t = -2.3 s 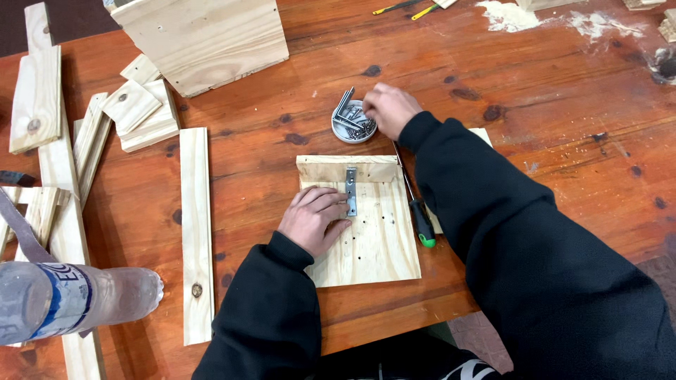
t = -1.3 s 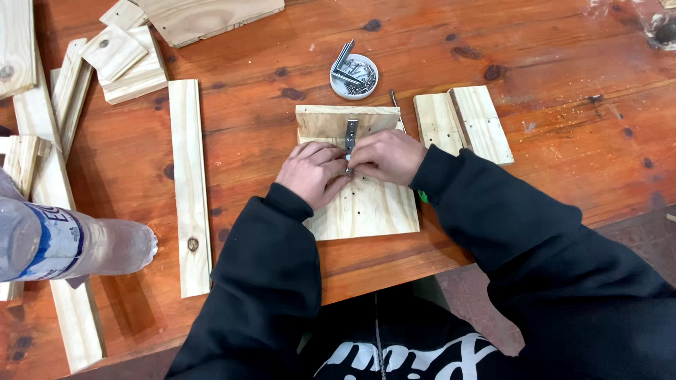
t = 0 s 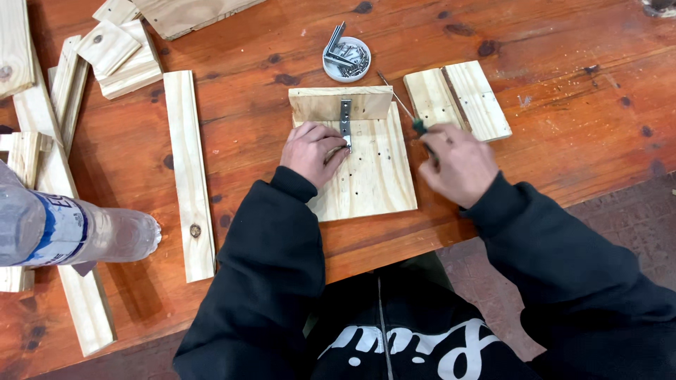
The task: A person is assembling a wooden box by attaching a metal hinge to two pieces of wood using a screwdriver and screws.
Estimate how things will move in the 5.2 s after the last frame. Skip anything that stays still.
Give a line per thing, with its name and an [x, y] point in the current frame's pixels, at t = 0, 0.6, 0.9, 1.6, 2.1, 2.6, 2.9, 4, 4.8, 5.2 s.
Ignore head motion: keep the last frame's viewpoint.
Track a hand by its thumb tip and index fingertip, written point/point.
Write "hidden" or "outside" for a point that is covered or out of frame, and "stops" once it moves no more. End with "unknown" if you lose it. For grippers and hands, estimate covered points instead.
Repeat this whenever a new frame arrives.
green and black screwdriver: [416, 123] [442, 83] [384, 87] [359, 89] [351, 82] [359, 91] [354, 96] [363, 92] [373, 98] [373, 79]
right hand: [434, 160]/[425, 142] [469, 49]/[486, 28] [402, 54]/[408, 36] [374, 65]/[372, 55] [350, 94]/[355, 50] [340, 91]/[358, 60] [387, 69]/[352, 52] [355, 81]/[381, 49] [338, 91]/[359, 65] [341, 94]/[337, 68]

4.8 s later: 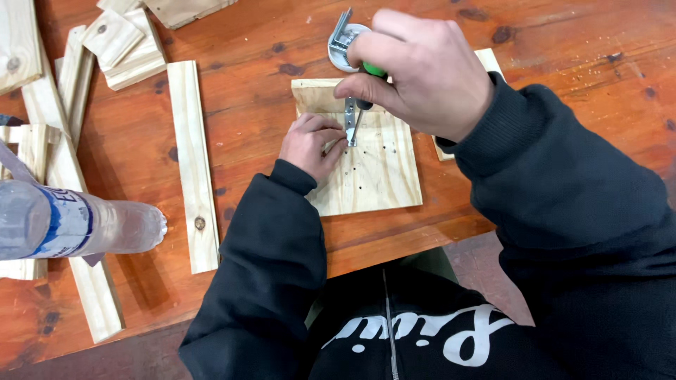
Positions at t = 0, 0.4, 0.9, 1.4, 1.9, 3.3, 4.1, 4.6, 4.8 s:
green and black screwdriver: [364, 102] [362, 78] [365, 78] [365, 101] [363, 84] [356, 99] [361, 96] [360, 94] [363, 83]
left hand: [347, 140]/[345, 136] [346, 140]/[345, 136] [347, 139]/[346, 136] [347, 153]/[346, 136] [352, 174]/[346, 127] stops
right hand: [341, 83]/[363, 56] [344, 86]/[340, 59] [352, 84]/[350, 44] [344, 77]/[363, 43] [352, 54]/[360, 22] [360, 82]/[334, 47] [347, 86]/[369, 56] [361, 80]/[350, 54] [347, 61]/[374, 41]

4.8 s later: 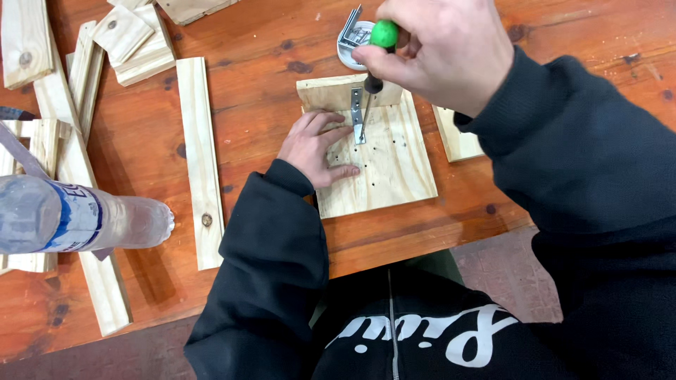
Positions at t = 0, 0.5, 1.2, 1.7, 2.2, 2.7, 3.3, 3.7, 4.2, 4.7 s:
green and black screwdriver: [373, 84] [369, 92] [459, 78] [397, 87] [394, 88] [381, 91] [373, 86] stops
left hand: [360, 173]/[352, 130] [361, 172]/[352, 130] [363, 155]/[361, 135] stops
right hand: [358, 62]/[386, 42] [369, 70]/[363, 45] [503, 27]/[514, 12] [415, 42]/[414, 20] [408, 44]/[404, 23] [372, 58]/[376, 30] [370, 47]/[370, 15] [364, 48]/[369, 24] [362, 52]/[367, 25] [372, 47]/[370, 21]

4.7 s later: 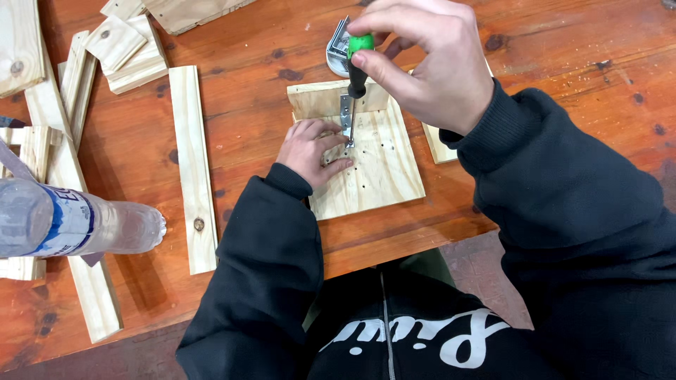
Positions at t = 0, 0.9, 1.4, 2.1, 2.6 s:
green and black screwdriver: [357, 90] [455, 72] [427, 132] [444, 108] [408, 84]
left hand: [353, 162]/[346, 141] [354, 160]/[351, 140] [351, 156]/[351, 141] [350, 146]/[347, 138] [350, 149]/[341, 133]
right hand: [354, 52]/[352, 28] [475, 45]/[481, 32] [438, 160]/[444, 148] [468, 125]/[472, 111] [443, 41]/[442, 14]

